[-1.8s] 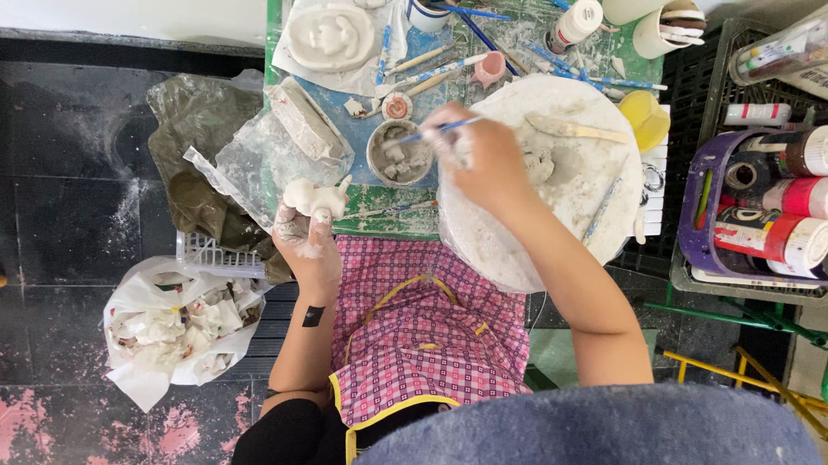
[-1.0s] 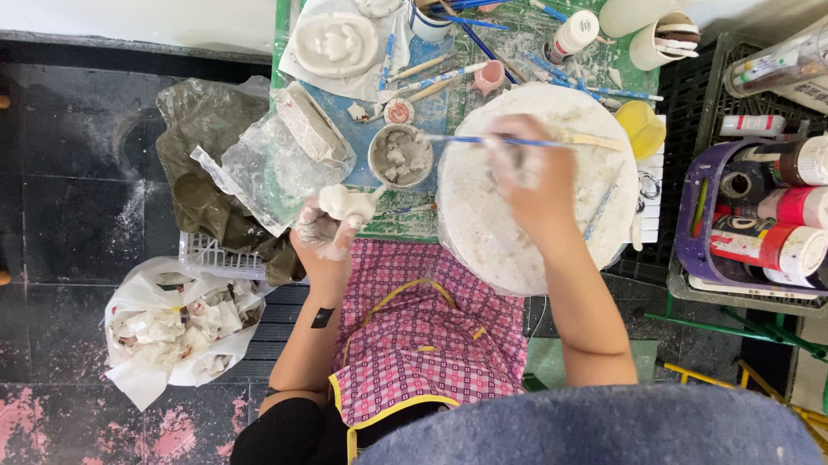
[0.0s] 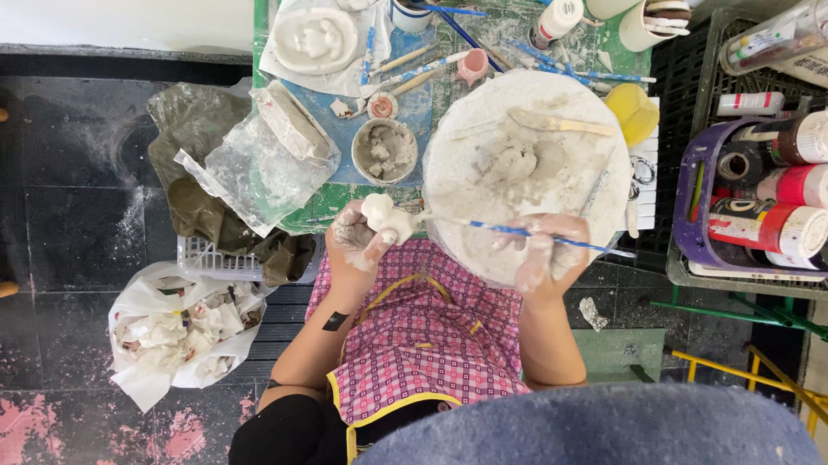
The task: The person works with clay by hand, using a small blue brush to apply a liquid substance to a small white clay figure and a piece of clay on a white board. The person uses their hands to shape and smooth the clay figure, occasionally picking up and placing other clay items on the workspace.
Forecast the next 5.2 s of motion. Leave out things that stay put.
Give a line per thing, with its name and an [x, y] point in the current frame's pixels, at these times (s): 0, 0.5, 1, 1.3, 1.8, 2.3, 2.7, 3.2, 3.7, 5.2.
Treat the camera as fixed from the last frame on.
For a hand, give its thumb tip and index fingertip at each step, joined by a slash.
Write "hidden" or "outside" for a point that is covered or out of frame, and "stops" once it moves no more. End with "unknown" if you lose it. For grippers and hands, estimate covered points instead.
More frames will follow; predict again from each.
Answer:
small white clay figure: [389, 218] [404, 231] [416, 241] [416, 241] [417, 245] [425, 253] [441, 270] [452, 279] [460, 277] [374, 242]
thin blue paintbrush: [530, 234] [534, 215] [502, 219] [499, 215] [499, 214] [531, 218] [500, 222] [488, 226] [481, 226] [545, 214]
left hand: [392, 232]/[380, 208] [413, 250]/[393, 222] [428, 260]/[409, 230] [427, 261]/[410, 230] [428, 264]/[411, 232] [431, 262]/[415, 241] [443, 276]/[427, 267] [454, 280]/[440, 275] [448, 283]/[448, 281] [370, 247]/[361, 225]
right hand: [541, 227]/[543, 225] [501, 228]/[503, 218] [464, 232]/[486, 232] [458, 240]/[485, 233] [461, 244]/[484, 233] [486, 229]/[510, 227] [460, 256]/[484, 247] [474, 277]/[492, 250] [479, 273]/[487, 244] [539, 205]/[533, 199]

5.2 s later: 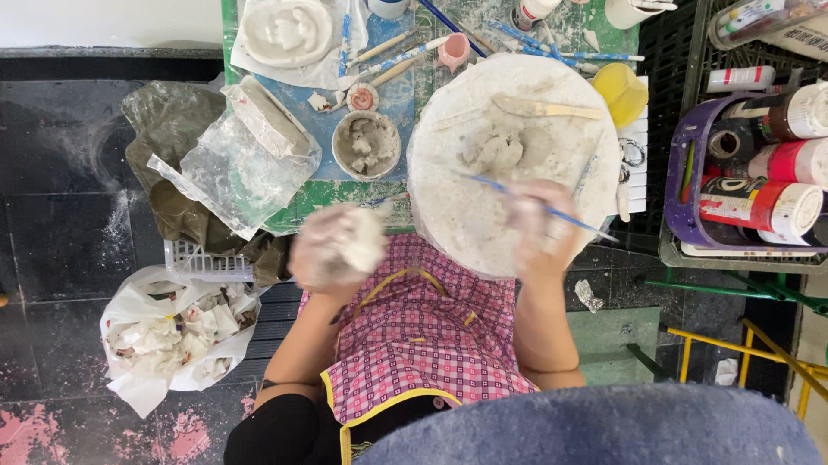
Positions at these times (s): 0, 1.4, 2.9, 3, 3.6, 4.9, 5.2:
small white clay figure: [360, 240] [381, 220] [403, 241] [406, 242] [409, 244] [399, 234] [386, 207]
thin blue paintbrush: [533, 203] [512, 209] [530, 227] [533, 221] [537, 235] [583, 201] [541, 229]
left hand: [356, 245]/[345, 223] [389, 234]/[370, 201] [401, 249]/[394, 247] [402, 251]/[398, 248] [405, 257]/[406, 253] [400, 243]/[386, 225] [388, 218]/[382, 193]
right hand: [527, 194]/[520, 188] [505, 205]/[512, 202] [519, 217]/[528, 215] [526, 213]/[534, 212] [523, 225]/[533, 222] [584, 189]/[581, 192] [539, 221]/[542, 214]

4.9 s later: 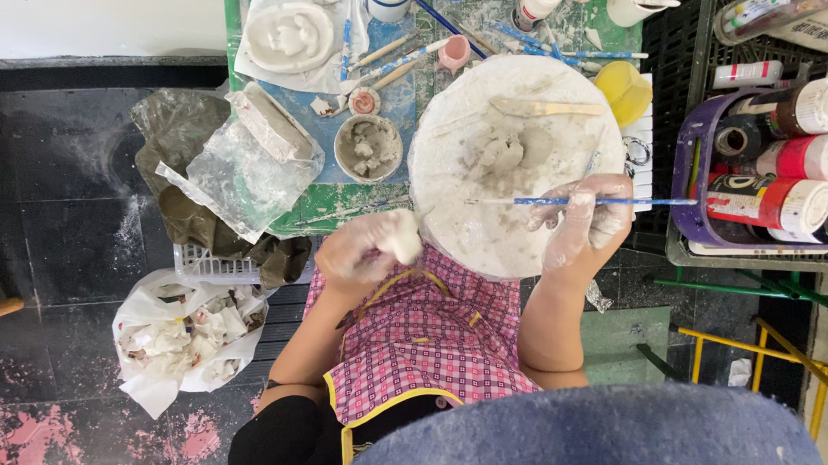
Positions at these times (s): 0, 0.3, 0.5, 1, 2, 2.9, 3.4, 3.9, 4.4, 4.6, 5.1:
small white clay figure: [401, 236] [388, 209] [395, 212] [401, 218] [410, 232] [403, 224] [408, 235] stops
thin blue paintbrush: [585, 201] [543, 230] [536, 239] [561, 236] [491, 208] [585, 240] [550, 223] [567, 213] [576, 213] [568, 216] [590, 218]
left hand: [403, 245]/[388, 227] [390, 221]/[384, 195] [388, 217]/[397, 193] [399, 229]/[400, 205] [406, 247]/[407, 216] [407, 240]/[388, 210] [415, 253]/[395, 215] [412, 253]/[398, 214] [412, 256]/[398, 218] stops
right hand: [586, 189]/[583, 192] [540, 222]/[544, 215] [525, 236]/[530, 225] [560, 229]/[556, 217] [459, 262]/[488, 235] [588, 249]/[566, 230] [555, 226]/[531, 222] [571, 213]/[545, 215] [583, 214]/[557, 219] [576, 220]/[551, 221] [597, 216]/[575, 214]

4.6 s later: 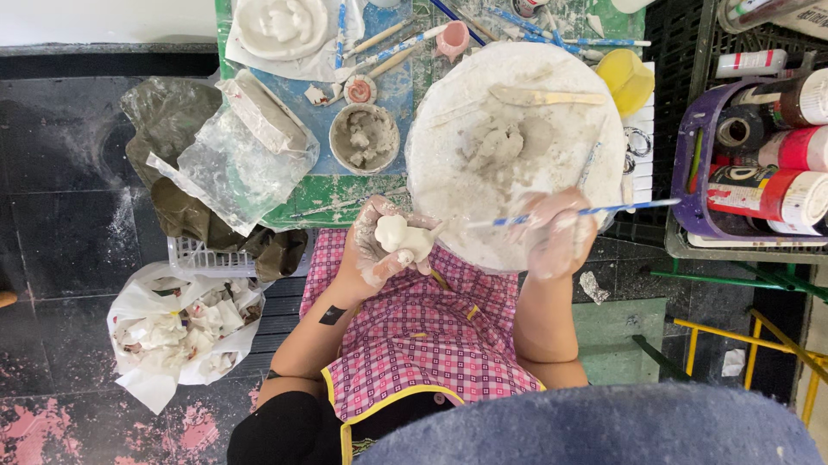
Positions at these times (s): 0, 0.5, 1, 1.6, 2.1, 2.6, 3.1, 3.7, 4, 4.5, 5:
small white clay figure: [404, 238] [405, 239] [421, 242] [416, 240] [415, 231] [412, 226] [409, 224] [416, 242] [414, 241] [409, 238] [402, 236]
thin blue paintbrush: [567, 213] [589, 215] [554, 219] [583, 239] [568, 251] [576, 242] [576, 240] [519, 293] [529, 290] [529, 287] [519, 288]
left hand: [408, 255]/[393, 215] [411, 257]/[395, 216] [415, 253]/[413, 231] [414, 249]/[415, 220] [413, 246]/[412, 209] [411, 245]/[404, 205] [406, 245]/[398, 208] [418, 250]/[397, 237] [416, 247]/[396, 237] [415, 249]/[390, 233] [415, 250]/[380, 230]
right hand: [574, 217]/[550, 218] [596, 213]/[573, 211] [563, 220]/[546, 213] [586, 250]/[560, 236] [559, 253]/[530, 245] [569, 247]/[543, 236] [566, 239]/[551, 230] [498, 281]/[494, 265] [512, 273]/[501, 263] [509, 275]/[508, 266] [494, 268]/[497, 270]

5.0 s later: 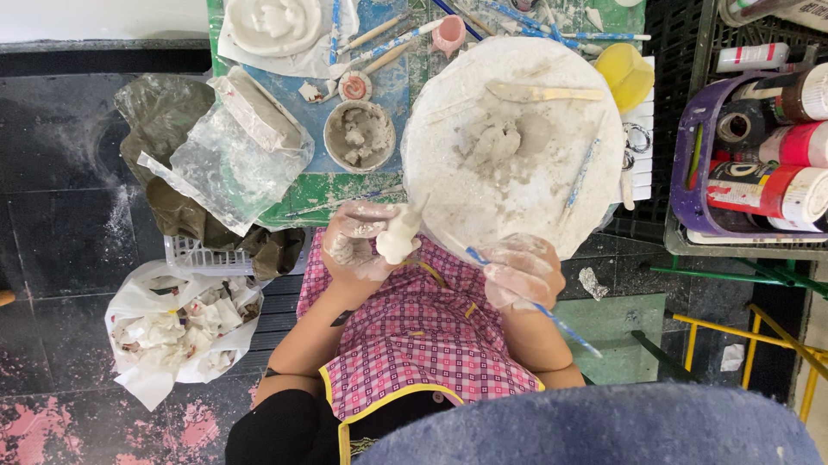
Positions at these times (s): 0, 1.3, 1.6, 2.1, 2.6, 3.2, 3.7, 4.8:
small white clay figure: [400, 235] [410, 243] [409, 243] [414, 240] [421, 239] stops
thin blue paintbrush: [517, 287] [515, 212] [527, 213] [532, 236] [523, 227] [533, 239] [542, 241] [528, 262]
left hand: [413, 249]/[377, 229] [420, 251]/[390, 238] [414, 251]/[387, 241] [411, 244]/[395, 247] [422, 247]/[408, 242] [421, 248]/[410, 250] [418, 249]/[412, 254] [416, 240]/[405, 253]
right hand: [492, 267]/[495, 269] [508, 204]/[506, 207] [525, 204]/[520, 207] [521, 228]/[519, 221] [512, 215]/[510, 214] [520, 227]/[519, 227] [532, 230]/[532, 225] [500, 256]/[501, 240]

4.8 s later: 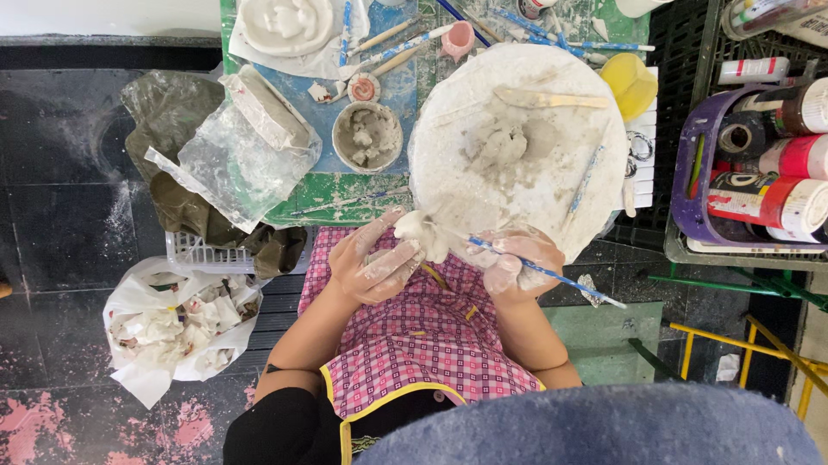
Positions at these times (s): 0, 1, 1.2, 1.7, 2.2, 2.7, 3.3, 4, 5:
small white clay figure: [422, 235] [397, 232] [391, 217] [406, 204] [410, 211] [399, 211] [408, 197] [400, 197] [394, 196]
thin blue paintbrush: [530, 265] [544, 249] [573, 245] [504, 215] [497, 209] [564, 247] [515, 250] [480, 266] [482, 271]
left hand: [418, 242]/[407, 254] [402, 253]/[374, 221] [398, 240]/[372, 207] [390, 211]/[410, 190] [403, 222]/[408, 196] [390, 222]/[398, 190] [386, 195]/[414, 184] [386, 200]/[398, 179] [393, 209]/[389, 175]
right hand: [502, 259]/[503, 243] [522, 245]/[519, 236] [557, 237]/[549, 231] [457, 236]/[481, 226] [446, 227]/[475, 223] [563, 250]/[538, 220] [485, 229]/[494, 225] [464, 243]/[462, 242] [459, 250]/[459, 250]

